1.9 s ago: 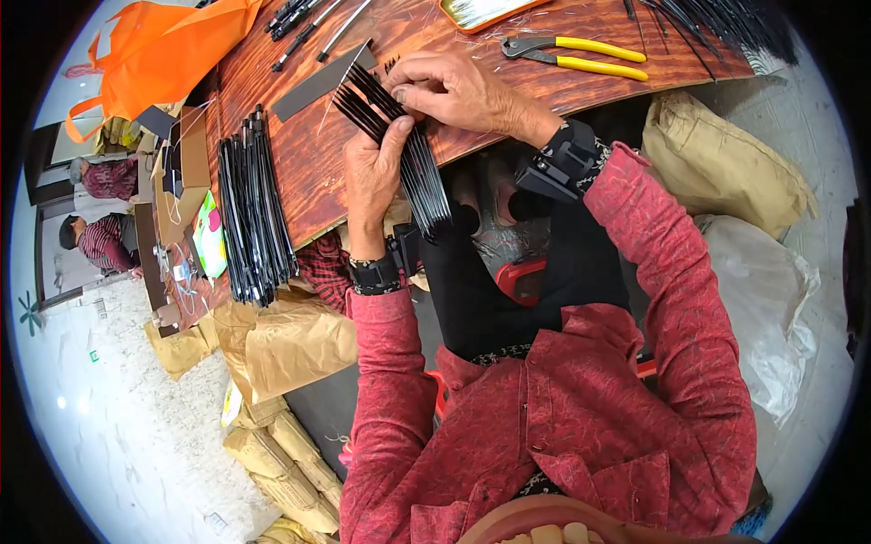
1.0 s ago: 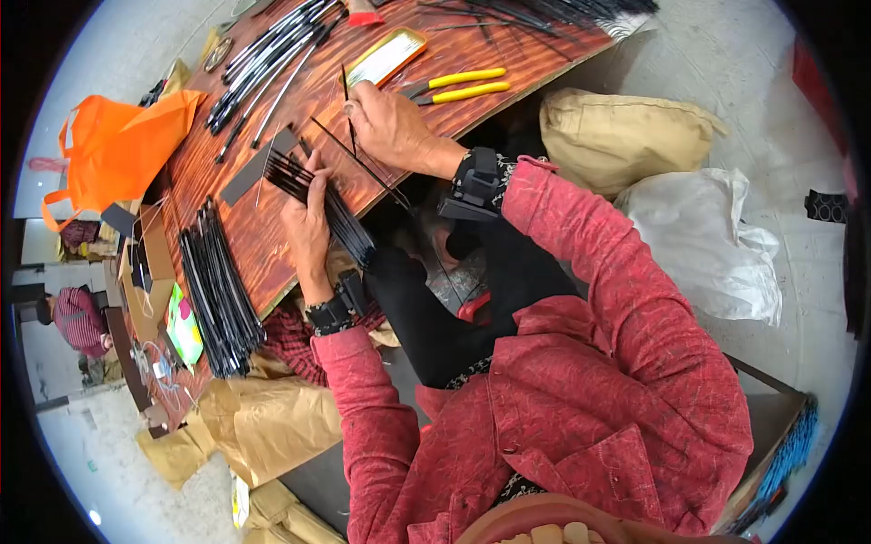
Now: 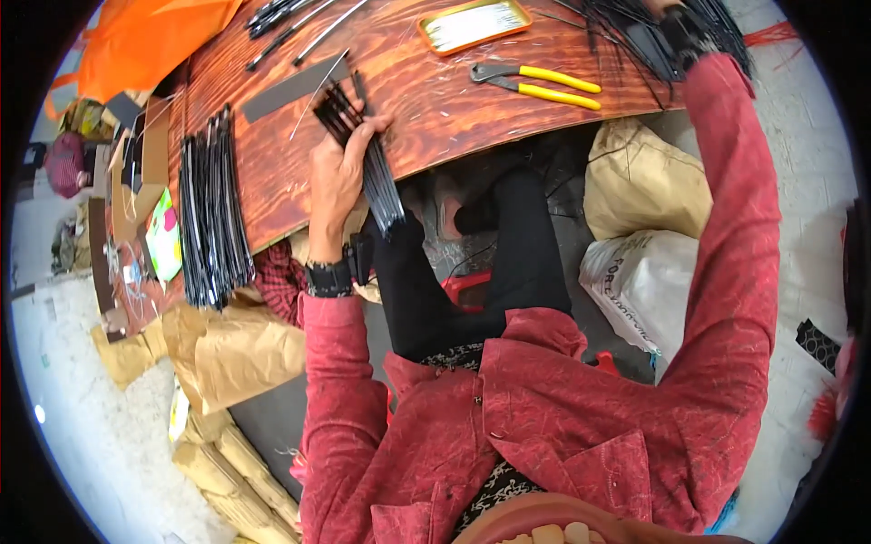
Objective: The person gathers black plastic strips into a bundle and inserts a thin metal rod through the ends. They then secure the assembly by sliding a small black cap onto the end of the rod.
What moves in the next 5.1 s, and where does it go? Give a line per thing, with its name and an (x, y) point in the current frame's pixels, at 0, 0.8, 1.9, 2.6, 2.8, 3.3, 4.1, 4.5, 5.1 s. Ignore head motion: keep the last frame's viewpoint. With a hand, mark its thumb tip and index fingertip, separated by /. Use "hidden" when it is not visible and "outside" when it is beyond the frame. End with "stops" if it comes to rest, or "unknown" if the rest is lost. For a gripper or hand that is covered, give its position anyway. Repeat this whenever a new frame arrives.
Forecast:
bundle of black umbrella ribs: (367, 156) (370, 155) (363, 156) (356, 153) (364, 157) (364, 158) (367, 189) (371, 199) (374, 186)
left hand: (361, 125)/(375, 122) (373, 125)/(370, 111) (363, 134)/(365, 131) (349, 123)/(363, 111) (347, 124)/(364, 113) (355, 130)/(370, 120) (362, 159)/(378, 155) (362, 164)/(383, 160) (367, 154)/(385, 150)
right hand: outside (344, 133)/(348, 120) (338, 135)/(347, 123) (416, 209)/(413, 187) (398, 228)/(396, 212) (390, 220)/(389, 221) (399, 256)/(405, 255) (399, 273)/(399, 270) (406, 261)/(400, 258)

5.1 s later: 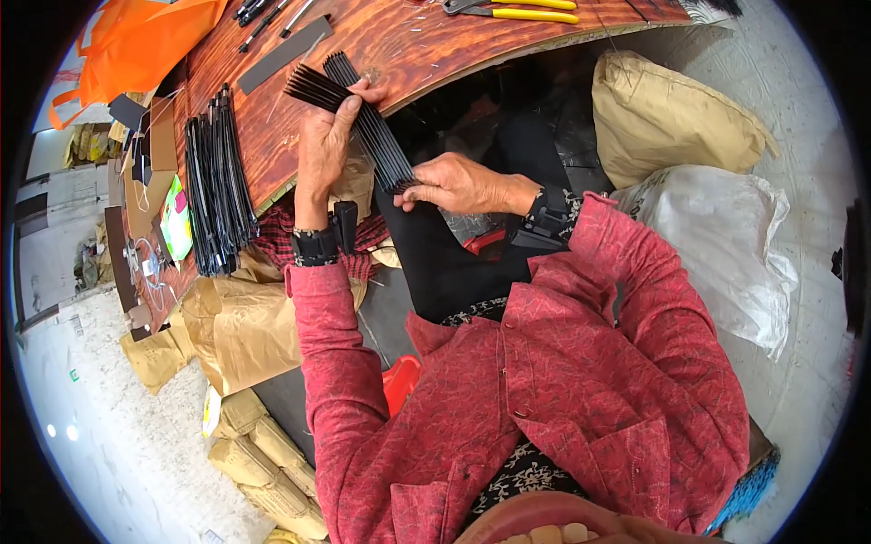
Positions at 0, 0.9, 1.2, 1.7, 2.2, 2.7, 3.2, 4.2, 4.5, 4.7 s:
bundle of black umbrella ribs: (369, 126) (364, 121) (361, 112) (359, 113) (364, 122) (376, 136) (371, 148) (396, 179) stops
left hand: (357, 94)/(377, 93) (357, 99)/(355, 107) (336, 105)/(336, 101) (353, 109)/(360, 97) (356, 99)/(369, 80) (364, 136)/(380, 100) (382, 152)/(384, 105) (411, 175)/(415, 155) (416, 173)/(417, 160) (423, 174)/(417, 164)
right hand: (409, 199)/(403, 199) (327, 102)/(327, 84) (329, 82)/(328, 70) (322, 87)/(328, 74) (415, 162)/(411, 149) (407, 217)/(402, 214) (399, 239)/(388, 233) (458, 115)/(446, 99) outside outside

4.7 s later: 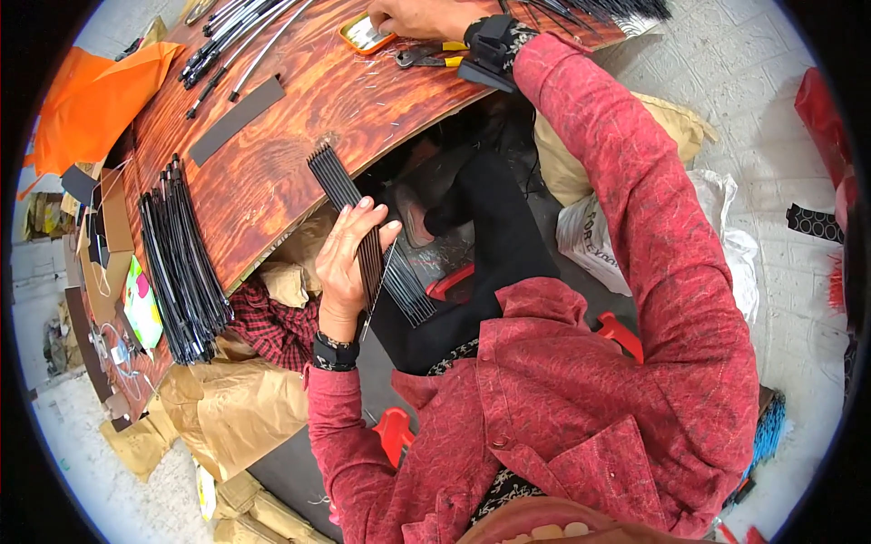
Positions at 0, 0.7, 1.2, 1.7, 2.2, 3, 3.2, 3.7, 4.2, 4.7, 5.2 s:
thin metal wire: hidden hidden (338, 140) (334, 144) (333, 145) (333, 149) (327, 148) (326, 150) (328, 155) (327, 157) (318, 165)
left hand: (392, 231)/(386, 222) (392, 234)/(394, 218) (395, 243)/(400, 224) (400, 245)/(408, 227) (402, 244)/(409, 226) (402, 247)/(411, 228) (399, 248)/(409, 229) (401, 248)/(408, 230) (402, 256)/(410, 234) stops
right hand: (383, 25)/(385, 22) (375, 10)/(375, 6) (360, 119)/(347, 116) (351, 134)/(341, 127) (345, 136)/(332, 131) (340, 144)/(322, 142) (340, 148)/(321, 147) (333, 157)/(316, 153) (340, 148)/(322, 147) (339, 148)/(327, 143) (328, 159)/(312, 155)

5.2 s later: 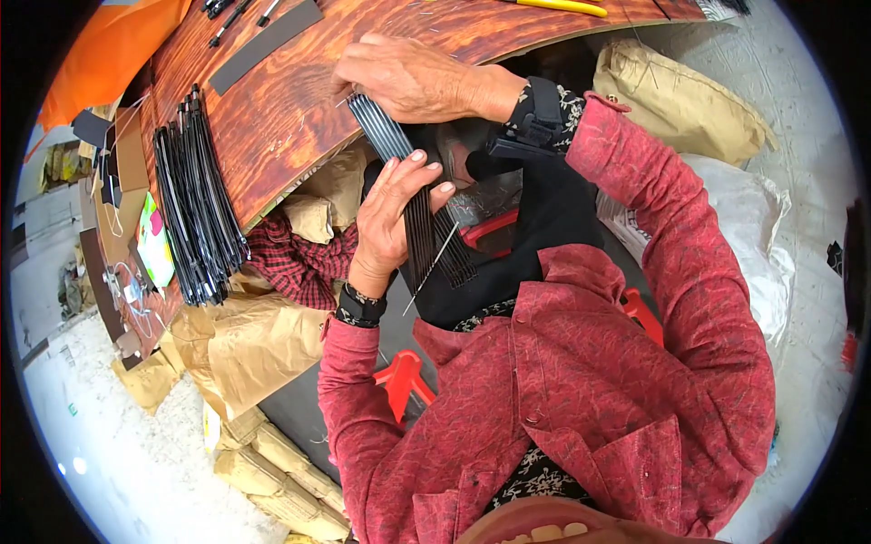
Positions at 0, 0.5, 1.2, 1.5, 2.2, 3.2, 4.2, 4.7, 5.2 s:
bundle of black umbrella ribs: (411, 188) (407, 183) (414, 198) (400, 190) (408, 182) (396, 171) (375, 165) (406, 159) (366, 164)
thin metal wire: (352, 97) (356, 89) (364, 94) (361, 90) (371, 82) hidden hidden hidden hidden
left hand: (437, 204)/(448, 186) (433, 196)/(440, 180) (418, 204)/(418, 181) (394, 187)/(396, 170) (403, 188)/(431, 163) (416, 171)/(414, 153) (358, 150)/(357, 120) (382, 196)/(374, 201) (430, 215)/(428, 210)
right hand: (365, 90)/(347, 86) (377, 73)/(358, 65) (409, 242)/(387, 239) (385, 216)/(358, 205) (365, 172)/(370, 152) (353, 145)/(365, 144) (343, 172)/(375, 145) (351, 186)/(358, 192) (361, 191)/(362, 217)

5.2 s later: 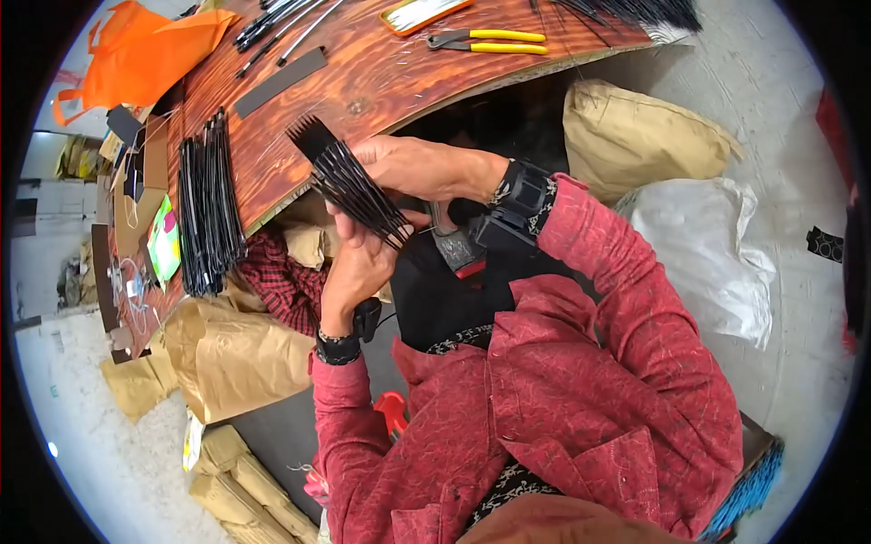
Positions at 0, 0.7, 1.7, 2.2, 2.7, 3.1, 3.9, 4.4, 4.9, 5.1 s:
bundle of black umbrella ribs: (347, 180) (397, 174) (411, 132) (439, 134) (455, 122) (411, 132) (360, 206) (359, 247) (354, 243) (346, 235)
metal umbrella shaft with black cap: (310, 29) (310, 29) (310, 29) (323, 19) outside (274, 145) (350, 203) (305, 231) (290, 221) (276, 220)
left hand: (401, 232)/(401, 229) (432, 225)/(412, 234) (316, 144)/(317, 126) (294, 52)/(282, 47) (264, 52)/(270, 58) (338, 226)/(348, 218) (385, 273)/(386, 256) (307, 222)/(291, 189) (300, 213)/(274, 181) (289, 209)/(268, 179)
right hand: (337, 192)/(336, 215) (365, 160)/(351, 187) (391, 109)/(380, 138) (417, 111)/(408, 134) (437, 91)/(423, 114) (401, 101)/(387, 132) (341, 196)/(330, 209) (339, 230)/(339, 245) (343, 243)/(354, 261) (338, 237)/(346, 253)

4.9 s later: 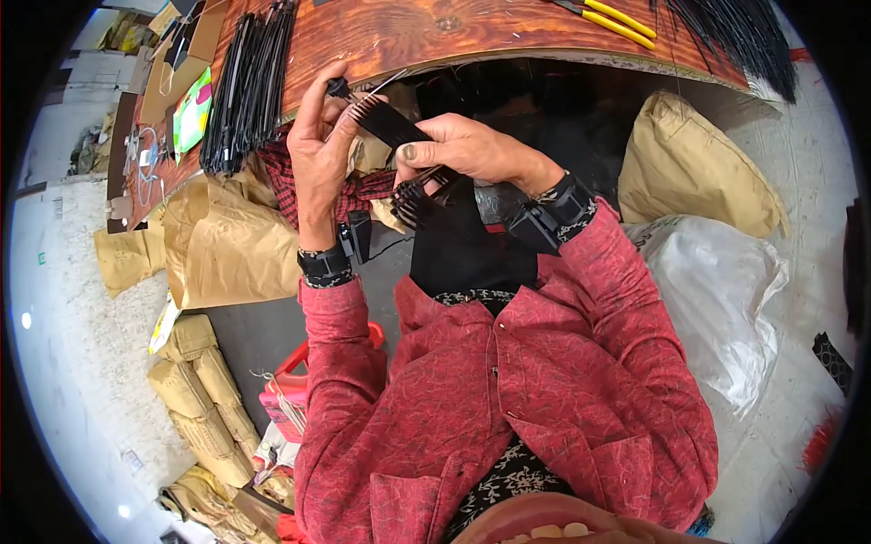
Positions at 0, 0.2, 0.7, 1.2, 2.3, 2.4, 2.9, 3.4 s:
bundle of black umbrella ribs: (408, 152) (403, 141) (405, 135) (414, 135) (391, 134) (394, 138) (394, 127) (376, 141)
metal umbrella shaft with black cap: (348, 106) (337, 99) (354, 97) (352, 96) (357, 155) stops
left hand: (358, 106)/(340, 66) (348, 97)/(336, 61) (359, 92)/(346, 56) (361, 93)/(344, 59) (354, 89)/(342, 59) (350, 86)/(338, 58) stops
right hand: (398, 148)/(400, 172) (396, 140)/(395, 161) (395, 131)/(392, 150) (401, 125)/(398, 151) (381, 113)/(372, 137) (379, 116)/(372, 147) (382, 104)/(370, 139) (370, 122)/(368, 146)

